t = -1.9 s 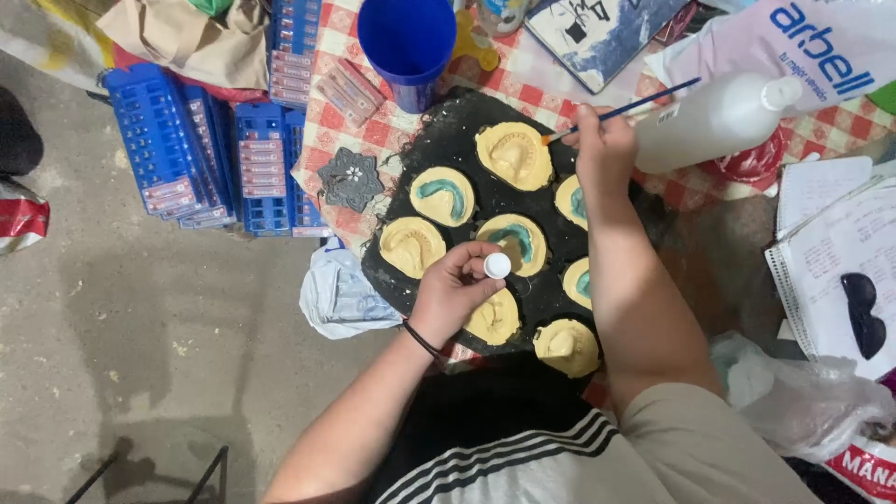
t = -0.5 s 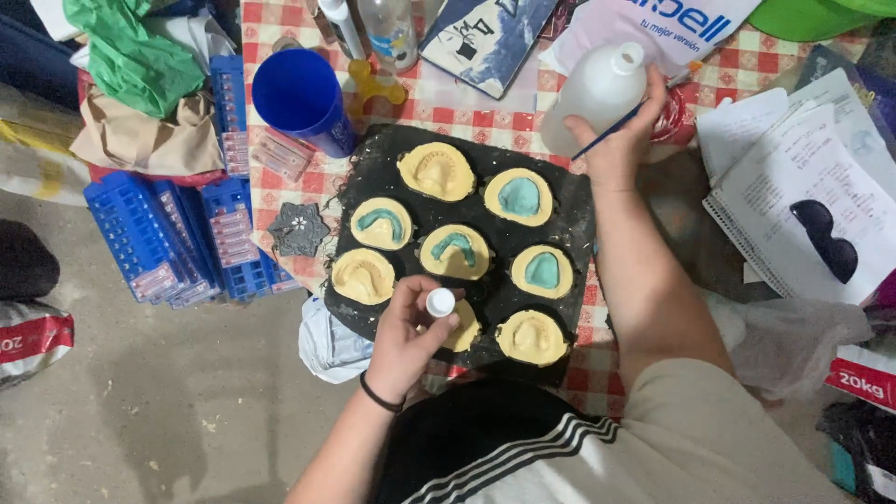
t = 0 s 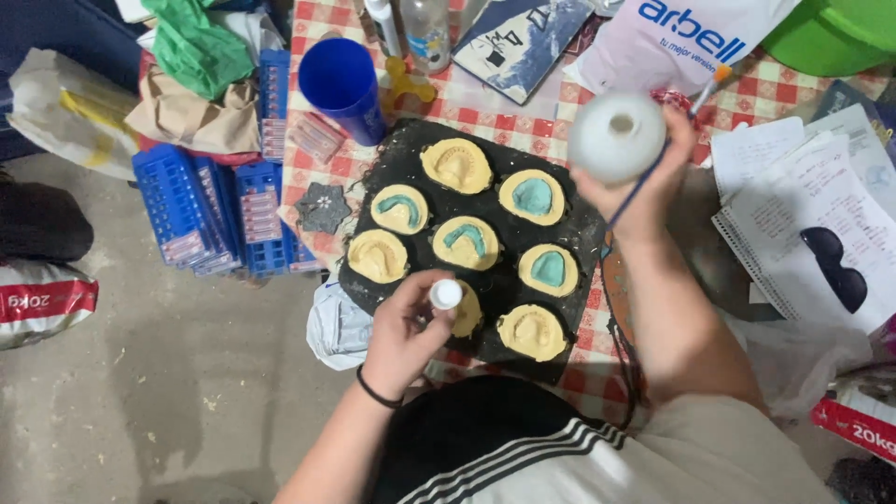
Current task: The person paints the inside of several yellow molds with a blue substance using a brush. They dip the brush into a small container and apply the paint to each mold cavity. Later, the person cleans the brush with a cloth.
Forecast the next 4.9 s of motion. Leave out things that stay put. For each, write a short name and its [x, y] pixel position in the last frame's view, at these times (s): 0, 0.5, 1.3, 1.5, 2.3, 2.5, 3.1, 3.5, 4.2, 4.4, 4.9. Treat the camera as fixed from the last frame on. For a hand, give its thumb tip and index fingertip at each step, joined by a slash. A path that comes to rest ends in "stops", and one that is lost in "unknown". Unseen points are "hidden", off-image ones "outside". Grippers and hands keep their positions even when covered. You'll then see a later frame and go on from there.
translucent white plastic bottle: [616, 140] [552, 410] outside outside [609, 489] [657, 359] [629, 134] [624, 124] stops
small white bottle cap: [445, 294] [456, 429] outside outside [477, 482] [516, 430] [498, 340] [506, 288] [510, 276] [513, 272] [503, 270]
blue paintbrush with orange bristles: [669, 147] [630, 431] outside outside outside [749, 386] [670, 145] [670, 152] [592, 298] [593, 285] [558, 158]
left hand: [451, 311]/[447, 275] [454, 457]/[461, 408] outside outside outside/[489, 461] [516, 455]/[526, 403] [514, 362]/[499, 326] [519, 308]/[502, 272] [522, 292]/[509, 262] [523, 289]/[512, 258] [511, 285]/[501, 257]
right hand: [573, 168]/[670, 112] [505, 417]/[585, 396] outside outside [562, 467]/[634, 496] [638, 360]/[740, 342] [604, 143]/[683, 101] [622, 145]/[708, 101] [544, 283]/[536, 281] [548, 273]/[540, 272] [538, 171]/[535, 169]

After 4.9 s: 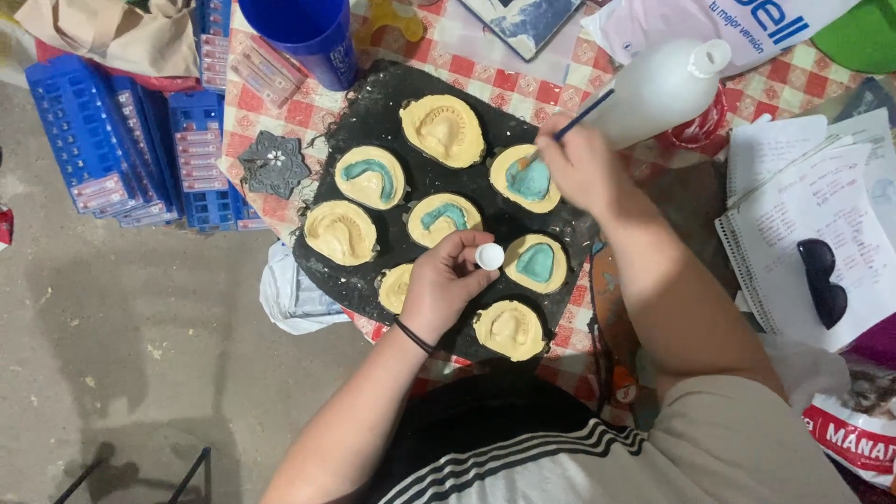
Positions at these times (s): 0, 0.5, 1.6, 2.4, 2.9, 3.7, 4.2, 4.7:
small white bottle cap: [489, 256] [491, 265] [499, 267] [508, 247] [498, 246] [502, 261] [501, 265] [503, 268]
blue paintbrush with orange bristles: [567, 127] [538, 114] [613, 152] [594, 297] [677, 200] [611, 154] [603, 199] [601, 172]
left hand: [497, 274]/[488, 241] [500, 285]/[491, 251] [508, 289]/[499, 254] [518, 268]/[509, 232] [510, 264]/[498, 229] [515, 280]/[500, 244] [513, 286]/[499, 250] [513, 287]/[501, 252]
right hand: [541, 141]/[537, 137] [519, 139]/[515, 138] [576, 153]/[571, 155] [540, 274]/[533, 271] [627, 186]/[608, 194] [573, 145]/[561, 150] [570, 181]/[565, 186] [562, 178]/[560, 187]

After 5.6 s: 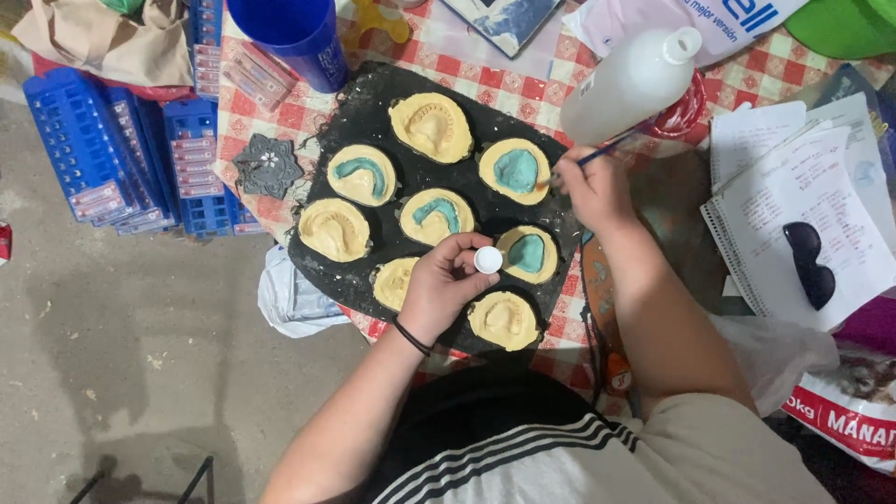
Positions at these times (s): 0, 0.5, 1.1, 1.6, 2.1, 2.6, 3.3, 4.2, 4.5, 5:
blue paintbrush with orange bristles: [599, 151] [584, 275] [570, 244] [556, 119] [556, 142] [563, 137] [544, 91] [583, 126] [522, 109] [550, 102]
left hand: [499, 277]/[486, 244] [503, 269]/[488, 236] [501, 272]/[490, 240] [494, 277]/[485, 245] [495, 279]/[486, 248] [499, 284]/[491, 254] stops
right hand: [559, 161]/[554, 171] [529, 266]/[515, 260] [509, 250]/[505, 256] [528, 137]/[535, 140] [522, 156]/[521, 165] [523, 146]/[521, 156] [500, 114]/[506, 124] [547, 137]/[550, 150] [490, 134]/[494, 147] [513, 120]/[515, 127]

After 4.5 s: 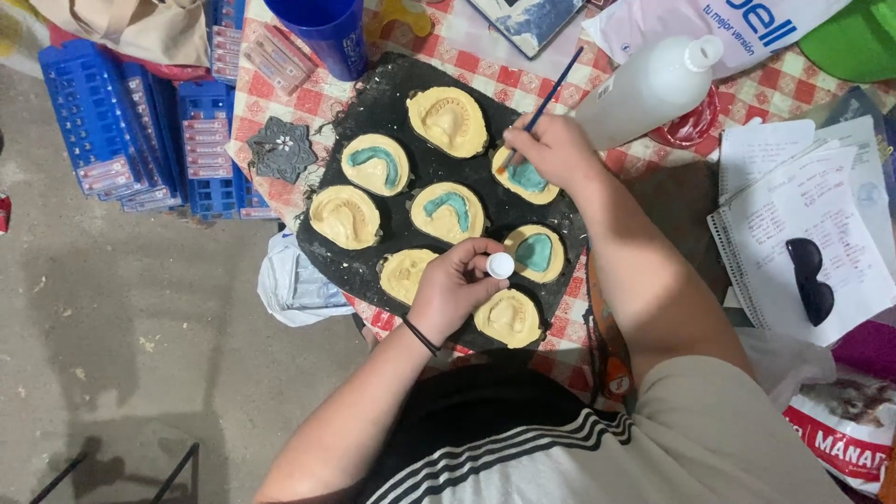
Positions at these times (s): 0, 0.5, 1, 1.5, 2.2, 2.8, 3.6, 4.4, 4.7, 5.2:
small white bottle cap: [500, 265] [504, 266] [502, 264] [504, 268] [505, 270] [507, 269] [502, 254] [505, 249] [496, 243] [496, 252]
blue paintbrush with orange bristles: [542, 108] [569, 103] [574, 161] [569, 169] [620, 165] [597, 182] [624, 229] [587, 282] [639, 172] [582, 124]
left hand: [511, 284]/[502, 254] [514, 286]/[507, 254] [512, 285]/[505, 254] [516, 287]/[508, 257] [518, 290]/[509, 259] [518, 290]/[510, 258] [513, 274]/[503, 242] [515, 268]/[507, 235] [508, 263]/[495, 231] [507, 273]/[494, 239]
right hand: [508, 131]/[511, 144] [531, 118]/[532, 126] [544, 167]/[544, 171] [541, 170]/[539, 178] [579, 155]/[569, 166] [562, 169]/[555, 166] [588, 204]/[577, 200] [528, 265]/[523, 265] [598, 156]/[581, 168] [543, 128]/[539, 124]

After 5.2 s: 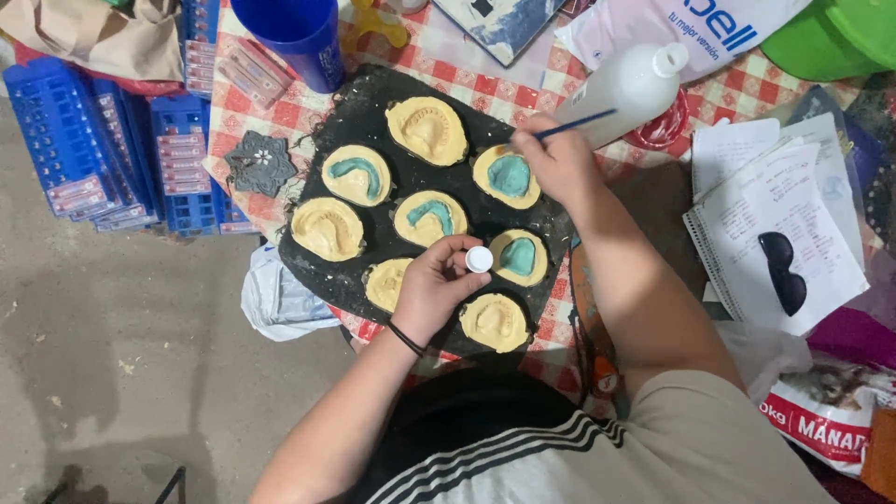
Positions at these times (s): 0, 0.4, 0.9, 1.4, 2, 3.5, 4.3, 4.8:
small white bottle cap: [479, 259] [480, 263] [486, 266] [481, 270] [481, 270] [478, 269] [472, 273] [464, 299]
blue paintbrush with orange bristles: [557, 130] [579, 167] [566, 176] [544, 146] [544, 133] [583, 218] [602, 280] [536, 355]
left hand: [491, 279]/[477, 246] [492, 283]/[479, 250] [496, 286]/[484, 255] [493, 290]/[480, 259] [493, 290]/[481, 259] [490, 291]/[476, 258] [483, 293]/[470, 259] [474, 318]/[464, 284]
right hand: [520, 134]/[515, 131] [546, 171]/[540, 181] [542, 175]/[535, 187] [516, 162]/[518, 163] [515, 137]/[515, 142] [549, 198]/[542, 198] [544, 258]/[527, 258] [484, 331]/[477, 328]

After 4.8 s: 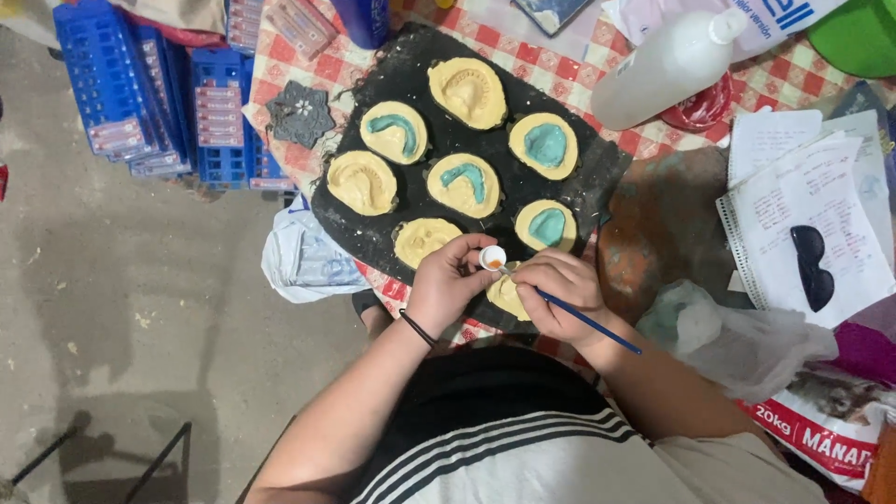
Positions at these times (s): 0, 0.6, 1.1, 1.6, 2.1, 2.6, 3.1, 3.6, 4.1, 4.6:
small white bottle cap: [493, 258] [469, 287] [473, 297] [475, 300] [476, 298] [478, 299] [484, 296] [489, 273] [525, 283] [523, 287]
blue paintbrush with orange bristles: [567, 308] [492, 208] [498, 173] [500, 161] [523, 159] [527, 213] [528, 207] [673, 259] [603, 342] [650, 257]
left hand: [502, 277]/[494, 244] [481, 304]/[470, 276] [484, 316]/[476, 284] [483, 319]/[476, 289] [487, 317]/[478, 286] [486, 317]/[479, 286] [490, 317]/[483, 285] [495, 290]/[487, 255] [529, 299]/[527, 268] [529, 306]/[525, 275]
right hand: [516, 281]/[509, 280] [468, 192]/[463, 195] [465, 180]/[467, 192] [465, 162]/[461, 170] [488, 162]/[483, 174] [492, 206]/[490, 212] [498, 200]/[495, 192] [608, 229]/[587, 231] [563, 316]/[553, 310] [619, 248]/[601, 248]

